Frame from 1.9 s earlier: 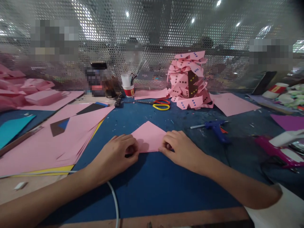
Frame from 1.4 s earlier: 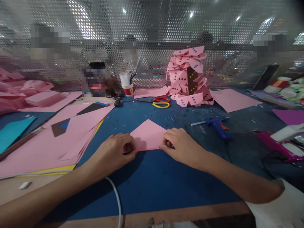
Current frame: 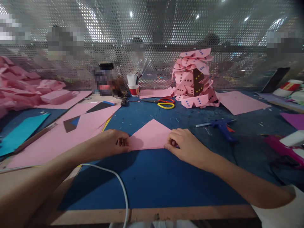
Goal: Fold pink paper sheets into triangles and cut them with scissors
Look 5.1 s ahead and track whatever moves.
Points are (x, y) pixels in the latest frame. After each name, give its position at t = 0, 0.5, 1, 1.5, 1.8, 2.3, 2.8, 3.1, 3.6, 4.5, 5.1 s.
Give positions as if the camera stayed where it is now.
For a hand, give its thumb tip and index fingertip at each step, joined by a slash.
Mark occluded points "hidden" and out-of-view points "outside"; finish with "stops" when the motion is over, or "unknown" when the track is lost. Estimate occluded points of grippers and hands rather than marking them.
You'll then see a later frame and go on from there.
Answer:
pink folded paper triangle: (153, 136) (153, 136) (152, 136) (152, 137) (152, 137) (156, 133) (157, 132) (158, 132) (159, 130) stops
left hand: (130, 149)/(126, 149) (125, 149)/(122, 150) (122, 150)/(119, 151) (117, 150)/(114, 151) (115, 151)/(112, 152) (119, 143)/(116, 145) (123, 139)/(122, 141) (143, 141)/(143, 140) (156, 140)/(153, 142) (162, 140)/(156, 142) (161, 139)/(157, 141)
right hand: (166, 144)/(171, 147) (166, 144)/(171, 147) (166, 145)/(171, 147) (167, 144)/(171, 148) (167, 144)/(171, 148) (168, 141)/(173, 144) (169, 140)/(174, 143) (169, 140)/(174, 143) (169, 140)/(170, 141) (170, 140)/(170, 141) (172, 140)/(170, 140)

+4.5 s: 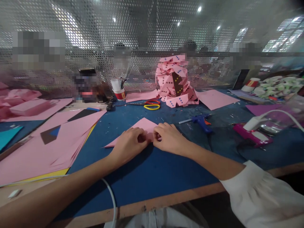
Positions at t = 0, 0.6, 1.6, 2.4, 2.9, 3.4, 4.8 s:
left hand: (148, 139)/(143, 142) (148, 139)/(144, 141) (145, 140)/(143, 142) (141, 141)/(143, 141) (140, 142)/(143, 142) (139, 142)/(142, 142) (128, 144)/(131, 143)

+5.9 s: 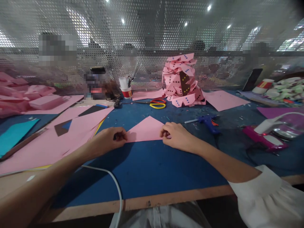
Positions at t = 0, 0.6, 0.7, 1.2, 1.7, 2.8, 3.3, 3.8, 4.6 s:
left hand: (125, 141)/(126, 140) (121, 141)/(121, 140) (120, 141)/(120, 140) (115, 141)/(115, 141) (108, 142)/(111, 141) (115, 142)/(111, 142) (111, 141)/(110, 142) (111, 142)/(111, 142) (128, 140)/(126, 140)

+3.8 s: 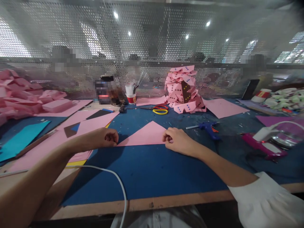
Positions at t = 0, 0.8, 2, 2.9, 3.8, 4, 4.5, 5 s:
left hand: (116, 144)/(116, 144) (132, 143)/(130, 143) stops
right hand: (168, 142)/(165, 142) (170, 142)/(165, 142) (173, 139)/(167, 136) (174, 140)/(165, 136) (169, 142)/(165, 137) (175, 141)/(166, 138) (177, 141)/(166, 139) (170, 138)/(168, 138)

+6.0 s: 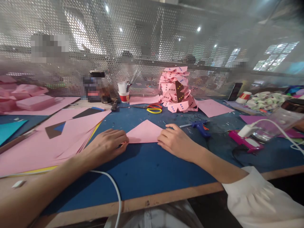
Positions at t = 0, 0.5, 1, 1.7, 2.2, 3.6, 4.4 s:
left hand: (126, 142)/(127, 145) (125, 141)/(125, 144) (130, 143)/(130, 145) (131, 141)/(128, 144) (131, 142)/(131, 143) (142, 140)/(135, 143) (143, 141)/(136, 143)
right hand: (160, 142)/(161, 142) (158, 141)/(159, 141) (158, 141)/(159, 143) (159, 140)/(160, 142) (159, 140)/(160, 141) (160, 141)/(162, 142) (170, 134)/(170, 136)

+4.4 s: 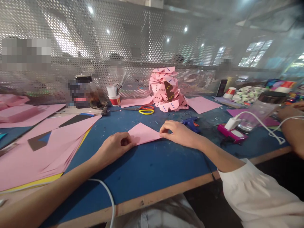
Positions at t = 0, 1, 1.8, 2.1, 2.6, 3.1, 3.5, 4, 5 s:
left hand: (135, 143)/(128, 146) (135, 142)/(128, 145) (135, 142)/(128, 146) (134, 142)/(129, 145) (135, 141)/(128, 145) (132, 143)/(126, 145) (123, 145)/(118, 146) (117, 148)/(114, 148) (108, 149)/(105, 150)
right hand: (161, 134)/(162, 136) (162, 139)/(163, 140) stops

